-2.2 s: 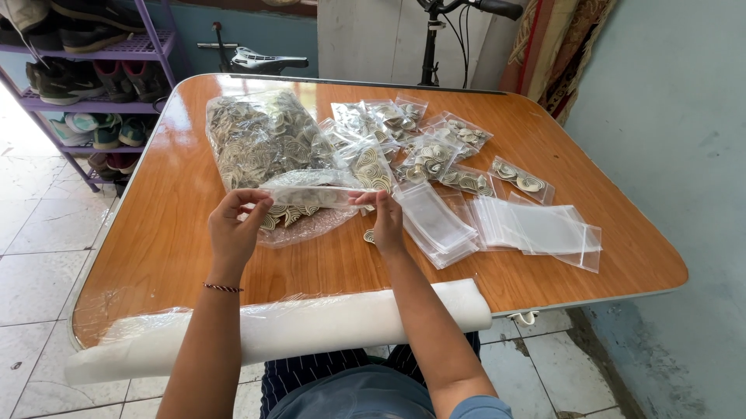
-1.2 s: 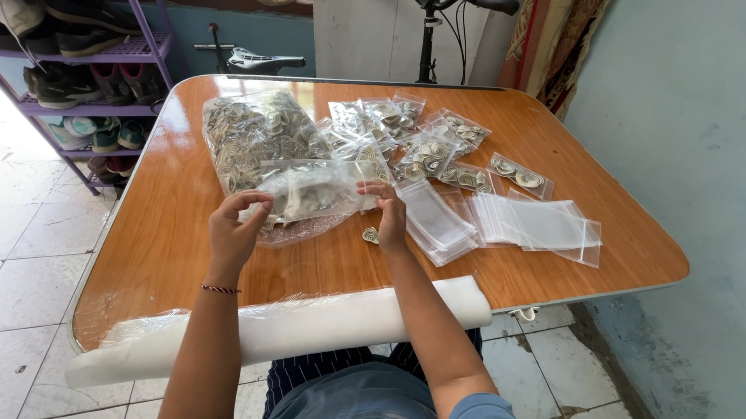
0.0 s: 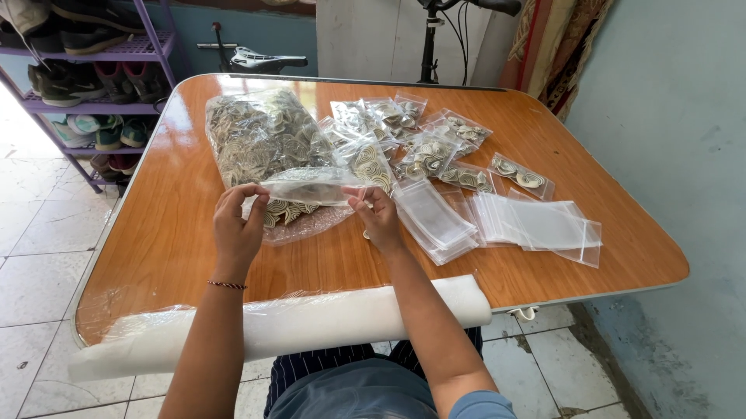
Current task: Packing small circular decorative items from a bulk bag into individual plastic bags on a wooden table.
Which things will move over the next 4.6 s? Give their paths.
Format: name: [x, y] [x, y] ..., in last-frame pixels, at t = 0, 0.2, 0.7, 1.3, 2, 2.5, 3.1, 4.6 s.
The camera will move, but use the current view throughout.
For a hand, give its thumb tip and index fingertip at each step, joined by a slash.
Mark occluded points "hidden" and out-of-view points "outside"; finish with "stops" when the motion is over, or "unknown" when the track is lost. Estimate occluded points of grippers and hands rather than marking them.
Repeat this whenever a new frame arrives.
clear zip bag: [305, 192] [304, 194] [304, 192] [310, 189] [317, 233] [309, 238] [293, 237] [256, 242]
left hand: [264, 195]/[264, 195] [262, 194]/[262, 196] [265, 194]/[256, 195] [268, 195]/[260, 195] [310, 245]/[305, 215] [329, 260]/[304, 212] [331, 248]/[305, 202] [309, 245]/[282, 204]
right hand: [347, 198]/[354, 199] [351, 198]/[350, 187] [349, 197]/[349, 200] [354, 195]/[360, 201] [351, 208]/[348, 223] [343, 226]/[331, 219] [325, 232]/[314, 225] [317, 227]/[311, 208]

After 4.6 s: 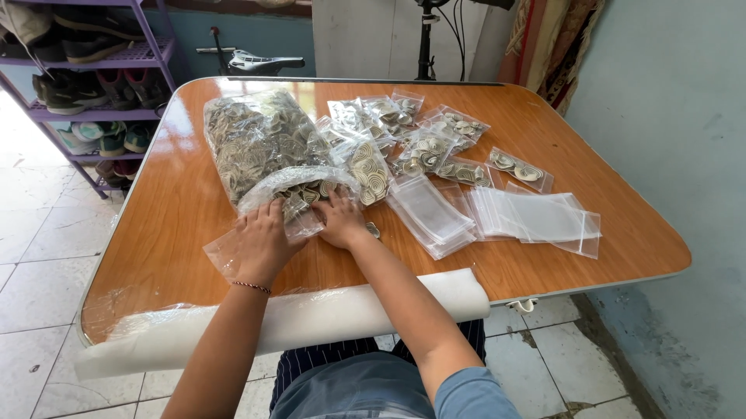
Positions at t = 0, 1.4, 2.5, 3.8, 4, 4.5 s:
clear zip bag: [256, 240] [259, 244] [261, 243] [270, 234] [269, 231] [288, 217]
small fan-shaped spiral ornament: hidden hidden [336, 202] [319, 211] [314, 214] [296, 210]
left hand: [308, 242]/[281, 201] [313, 245]/[284, 204] [313, 243]/[284, 202] [312, 243]/[294, 195] [311, 241]/[293, 193] [317, 233]/[290, 187]
right hand: [316, 224]/[310, 205] [317, 224]/[308, 204] [330, 207]/[331, 194] [317, 207]/[326, 203] [321, 200]/[319, 205] [329, 198]/[324, 195]

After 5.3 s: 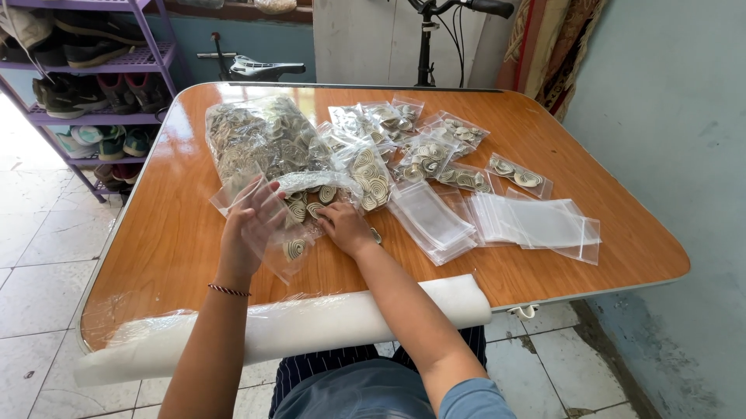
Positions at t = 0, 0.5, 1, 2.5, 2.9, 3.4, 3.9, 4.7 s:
clear zip bag: [266, 227] [285, 240] [296, 258] [240, 228] [244, 231] [244, 236] stops
small fan-shaped spiral ornament: [295, 248] [302, 261] [305, 289] [214, 246] [218, 245] [218, 252] stops
large round spiral ornament: [315, 209] [321, 207] [328, 197] [335, 194] [323, 214] [321, 216] stops
left hand: [255, 212]/[262, 179] [278, 211]/[282, 188] [295, 222]/[314, 209] [290, 232]/[262, 177] [294, 240]/[278, 184] [295, 248]/[277, 189] [295, 246]/[275, 191] [293, 239]/[277, 191]
right hand: [320, 221]/[317, 213] [333, 202]/[332, 201] [327, 201]/[334, 193] [337, 201]/[339, 202] [317, 221]/[321, 225] [311, 227]/[310, 219] [305, 224]/[303, 206] [305, 226]/[302, 214]

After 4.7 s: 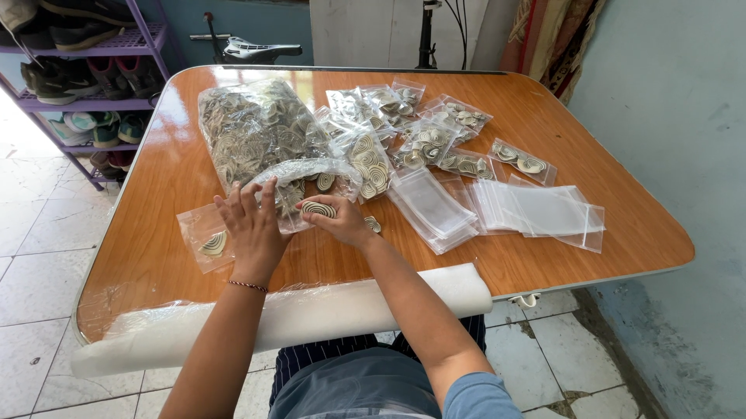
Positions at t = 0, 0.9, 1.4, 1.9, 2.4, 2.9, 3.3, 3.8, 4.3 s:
clear zip bag: [242, 228] [253, 222] [255, 221] [256, 220] [252, 221] [304, 184] [309, 182] [311, 189] [303, 185]
small fan-shaped spiral ornament: [212, 243] [222, 236] [222, 239] [222, 239] [217, 237] [268, 211] [273, 210] [276, 217] [273, 211]
large round spiral ornament: [318, 211] [327, 209] [326, 208] [310, 208] [299, 211] [341, 173] [341, 172] [332, 183] [322, 178]
left hand: [291, 228]/[272, 179] [296, 238]/[288, 182] [297, 238]/[288, 180] [296, 237]/[284, 178] [297, 233]/[284, 177] [285, 198]/[208, 160] [275, 195]/[255, 177] [282, 206]/[274, 186] [277, 201]/[268, 187]
right hand: [302, 215]/[299, 203] [317, 208]/[307, 197] [315, 208]/[306, 196] [316, 206]/[306, 190] [304, 217]/[303, 193] [345, 180]/[356, 159] [347, 177]/[356, 164] [346, 178]/[349, 167] [342, 182]/[349, 157]

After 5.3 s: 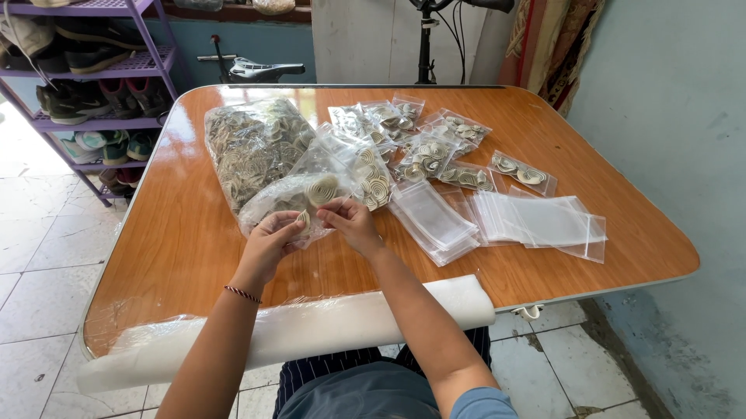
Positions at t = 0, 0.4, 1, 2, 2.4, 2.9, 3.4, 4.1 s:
clear zip bag: [321, 186] [320, 183] [287, 201] [279, 205] [286, 207] [278, 218] [281, 214] [286, 212]
small fan-shaped spiral ornament: [303, 221] [315, 224] [314, 227] [316, 225] [323, 227] [313, 242] [320, 236] [323, 232]
large round spiral ornament: [322, 190] [323, 180] [298, 211] [293, 213] [296, 216] [287, 235] [290, 229] [294, 225]
left hand: [305, 225]/[301, 216] [307, 227]/[308, 216] [299, 213]/[288, 197] [290, 214]/[282, 196] [298, 221]/[290, 197] [290, 222]/[280, 209] [280, 211]/[284, 201] [278, 211]/[275, 200]
right hand: [319, 212]/[320, 206] [328, 204]/[328, 196] [315, 232]/[314, 215] [312, 214]/[309, 206] [319, 212]/[314, 205] [312, 230]/[308, 223] [315, 222]/[311, 215] [319, 219]/[317, 214]

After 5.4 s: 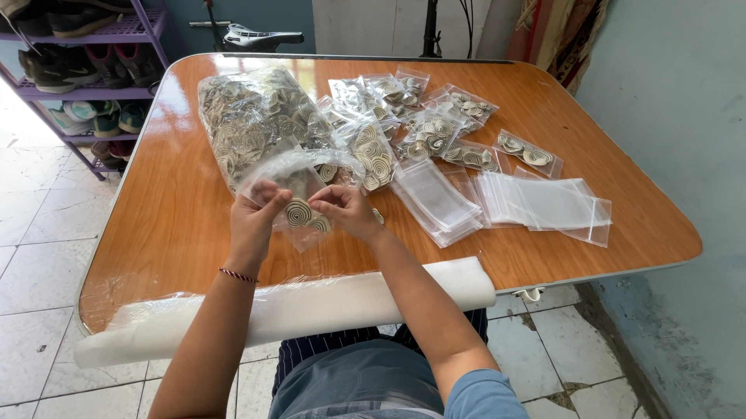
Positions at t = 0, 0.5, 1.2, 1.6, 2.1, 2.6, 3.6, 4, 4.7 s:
clear zip bag: [286, 194] [286, 187] [271, 174] [280, 176] [270, 175] [268, 181] [274, 185] [280, 187] [285, 184]
small fan-shaped spiral ornament: [319, 222] [320, 220] [317, 211] [322, 205] [315, 212] [316, 213] [316, 220] stops
left hand: [295, 193]/[278, 187] [304, 200]/[302, 184] [296, 198]/[290, 181] [310, 216]/[297, 177] [296, 199]/[293, 178] [277, 191]/[287, 177] [287, 189]/[279, 188] [286, 192]/[287, 194] [289, 191]/[271, 185]
right hand: [311, 203]/[308, 199] [311, 203]/[312, 196] [306, 220]/[310, 207] [312, 206]/[313, 198] [307, 222]/[306, 211] [307, 226]/[306, 213] [310, 209]/[307, 206] stops

